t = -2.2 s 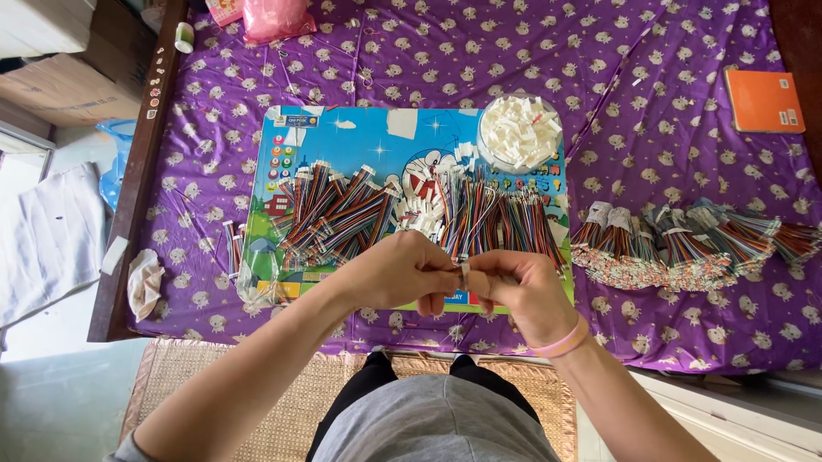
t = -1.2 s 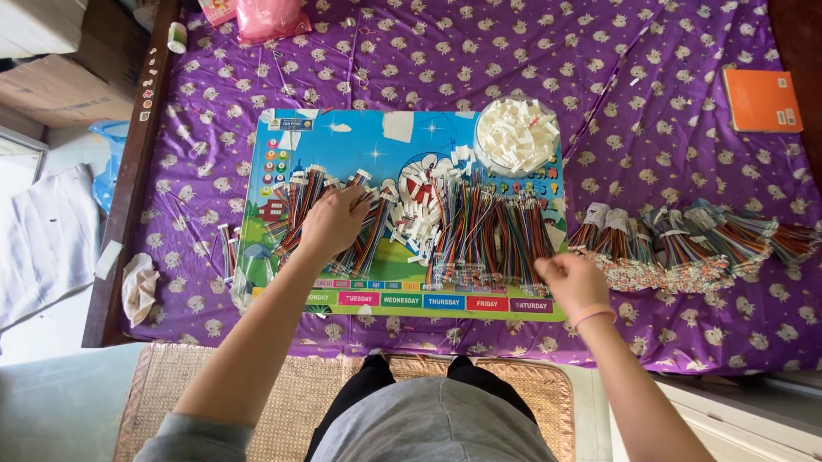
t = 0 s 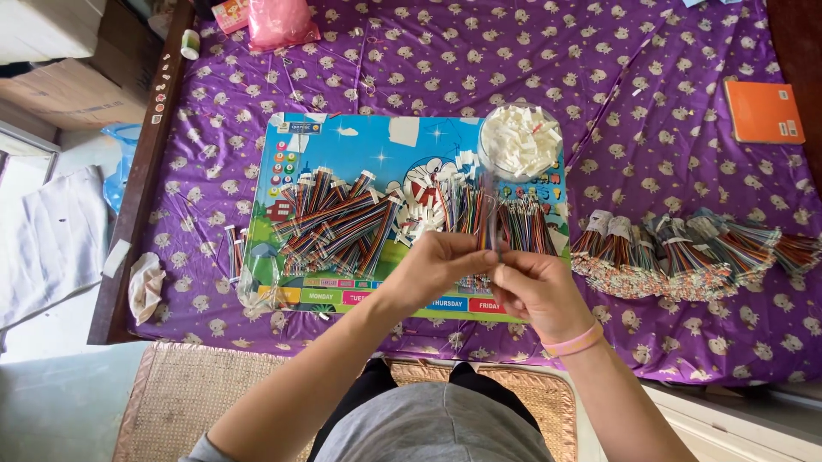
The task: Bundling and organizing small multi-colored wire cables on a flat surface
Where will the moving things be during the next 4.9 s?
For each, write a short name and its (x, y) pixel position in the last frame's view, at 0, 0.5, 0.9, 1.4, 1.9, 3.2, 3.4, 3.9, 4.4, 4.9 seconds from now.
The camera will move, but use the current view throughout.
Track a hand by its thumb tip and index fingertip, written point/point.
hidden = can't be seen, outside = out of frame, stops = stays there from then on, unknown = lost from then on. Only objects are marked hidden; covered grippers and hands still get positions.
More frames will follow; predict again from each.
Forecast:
multi-colored wire cable: (495, 221) (441, 248) (448, 288) (444, 295) (438, 299) (426, 298) (427, 296) (414, 289) (409, 307) (402, 303)
left hand: (493, 259)/(495, 272) (433, 181)/(447, 187) (488, 248)/(477, 271) (484, 256)/(466, 283) (483, 261)/(465, 281) (472, 251)/(474, 260) (471, 249)/(476, 257) (455, 241)/(461, 247) (458, 279)/(461, 285) (453, 281)/(457, 285)
right hand: (493, 276)/(484, 276) (472, 307)/(464, 313) (480, 218)/(470, 232) (486, 227)/(467, 230) (479, 225)/(467, 249) (478, 224)/(474, 250) (474, 224)/(490, 273) (492, 225)/(475, 224) (471, 261)/(455, 254) (470, 277)/(458, 260)

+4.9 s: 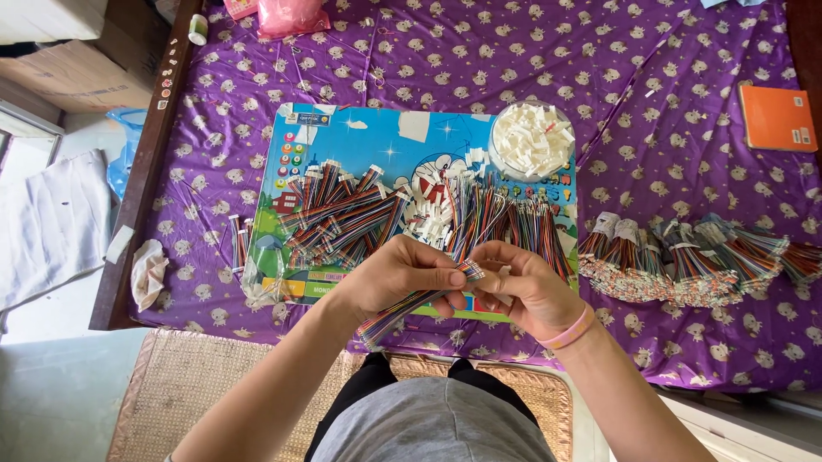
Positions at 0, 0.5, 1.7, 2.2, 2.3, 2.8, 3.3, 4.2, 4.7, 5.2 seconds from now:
multi-colored wire cable: (411, 303) (401, 296) (393, 309) (397, 321) (398, 322) (391, 318) (363, 325) (386, 310) stops
left hand: (464, 283)/(469, 288) (467, 288)/(471, 289) (464, 297)/(469, 301) (465, 310)/(463, 309) (467, 310)/(465, 310) (463, 306)/(466, 307) (457, 296)/(461, 308) stops
right hand: (479, 278)/(468, 261) (495, 274)/(478, 261) (485, 287)/(476, 282) (479, 294)/(476, 285) (481, 292)/(478, 286) (471, 294)/(470, 288) (473, 292)/(470, 286) (477, 295)/(474, 289) (476, 297)/(475, 292) (475, 290)/(471, 285)

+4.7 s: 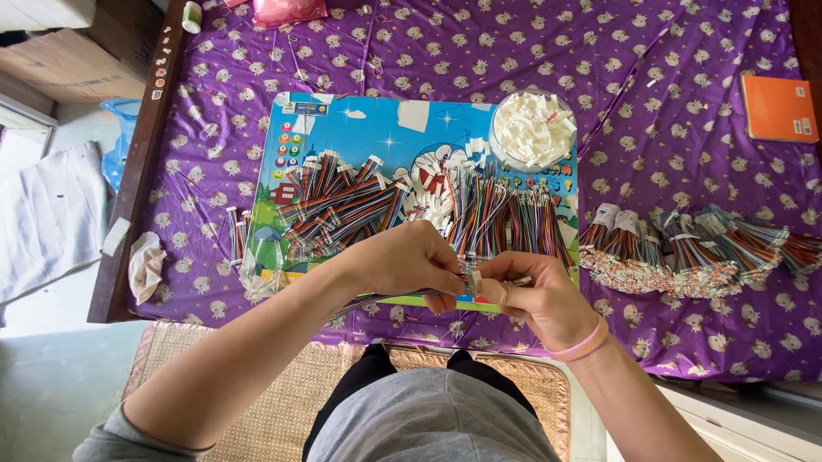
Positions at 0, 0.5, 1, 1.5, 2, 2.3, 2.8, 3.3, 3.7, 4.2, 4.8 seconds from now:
multi-colored wire cable: (385, 298) (389, 296) (389, 295) (391, 297) (402, 296) (402, 305) (457, 271) (456, 265) (459, 270) (454, 259) (448, 262)
left hand: (462, 288)/(467, 293) (461, 290)/(467, 294) (462, 279)/(468, 286) (461, 266)/(469, 283) (446, 259)/(450, 274) (459, 262)/(459, 276) (450, 269)/(448, 283) (451, 272)/(452, 291) (456, 279)/(457, 298) (457, 259)/(449, 273) (460, 265)/(463, 264)
right hand: (478, 287)/(477, 282) (476, 280)/(473, 275) (468, 277)/(469, 273) (478, 268)/(477, 263) (486, 273)/(473, 265) (482, 273)/(474, 267) (466, 278)/(467, 272) (471, 273)/(471, 269) (461, 281)/(464, 277) (477, 272)/(476, 264) (478, 264)/(471, 257)

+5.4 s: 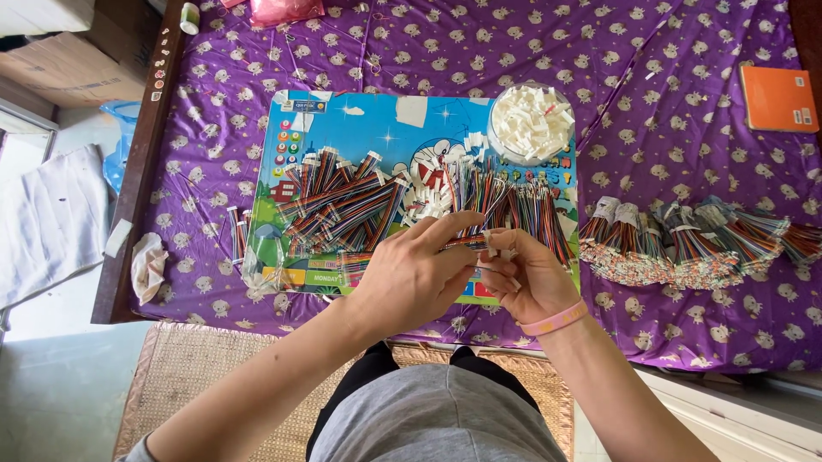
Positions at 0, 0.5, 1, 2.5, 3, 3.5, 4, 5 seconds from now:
multi-colored wire cable: (460, 241) (368, 248) (376, 236) (357, 198) stops
multi-colored wire cable: hidden hidden hidden (536, 242) (508, 218) (492, 183) (461, 214) (448, 289)
left hand: (466, 267)/(467, 264) (472, 264)/(470, 273) (468, 260)/(474, 266) (402, 217)/(412, 192) (501, 229)/(508, 244) (496, 252)/(501, 273) (474, 205)/(489, 220) (493, 238)/(489, 253)
right hand: (491, 242)/(486, 234) (494, 248)/(487, 242) (499, 248)/(489, 243) (517, 281)/(542, 283) (509, 251)/(489, 260) (503, 261)/(496, 281) (481, 275)/(491, 306) (493, 215)/(478, 231)

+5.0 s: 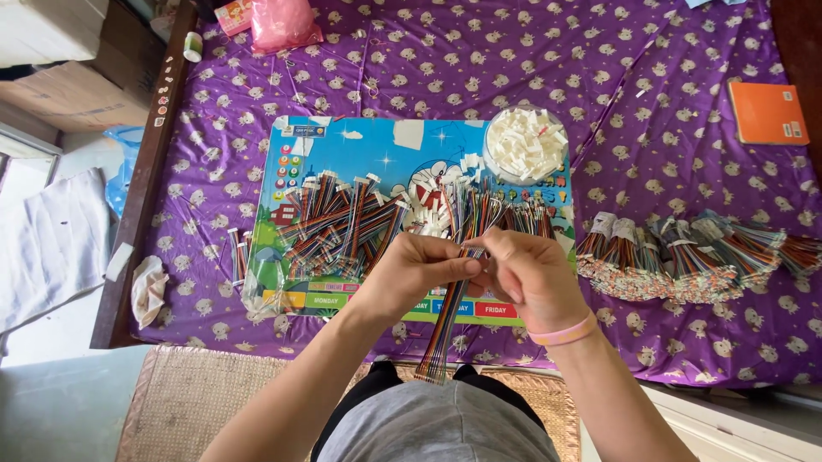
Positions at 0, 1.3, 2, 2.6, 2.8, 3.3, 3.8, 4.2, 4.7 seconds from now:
multi-colored wire cable: (448, 312) (418, 301) (432, 313) (404, 318) (389, 312) (391, 304) (391, 307) (389, 312) (397, 312)
left hand: (490, 264)/(487, 279) (455, 251)/(460, 263) (472, 278)/(477, 284) (459, 300)/(463, 304) (452, 306)/(453, 311) (457, 304)/(454, 309) (455, 302)/(453, 306) (450, 300)/(453, 307) (458, 293)/(459, 308)
right hand: (490, 240)/(476, 256) (498, 248)/(483, 243) (481, 255)/(472, 237) (465, 294)/(450, 276) (472, 291)/(461, 280) (480, 297)/(466, 281) (476, 294)/(467, 283) (470, 293)/(464, 288) (470, 290)/(465, 286)

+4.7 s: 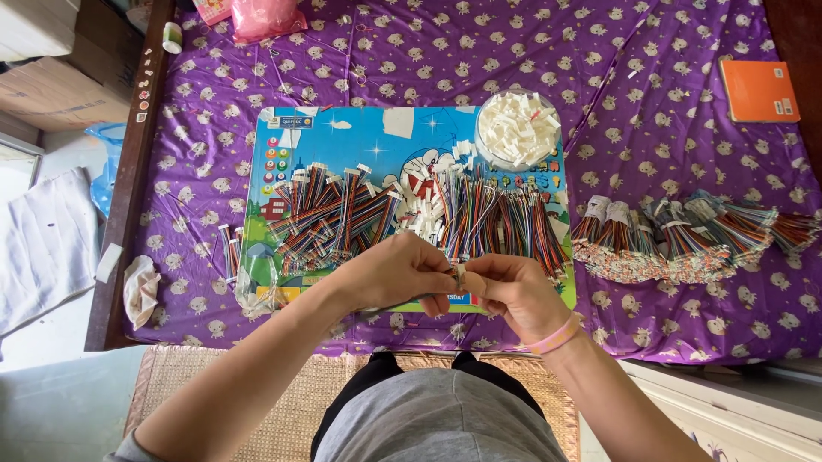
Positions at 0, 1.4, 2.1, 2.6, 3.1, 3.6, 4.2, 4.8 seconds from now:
multi-colored wire cable: (392, 304) (365, 234) hidden hidden hidden hidden hidden hidden
multi-colored wire cable: hidden hidden (516, 235) (466, 204) (450, 203) (443, 290) (437, 298) (411, 310)
left hand: (453, 283)/(454, 298) (416, 254)/(417, 256) (500, 253)/(506, 259) (487, 249)/(494, 272) (466, 213)/(478, 220) (483, 236)/(481, 251) (477, 255)/(475, 262) (462, 278)/(467, 283)
right hand: (465, 279)/(460, 275) (456, 268)/(458, 268) (520, 255)/(525, 269) (483, 258)/(477, 278) (468, 263)/(476, 293) (483, 222)/(474, 242) (474, 224)/(464, 229) (472, 266)/(460, 244)

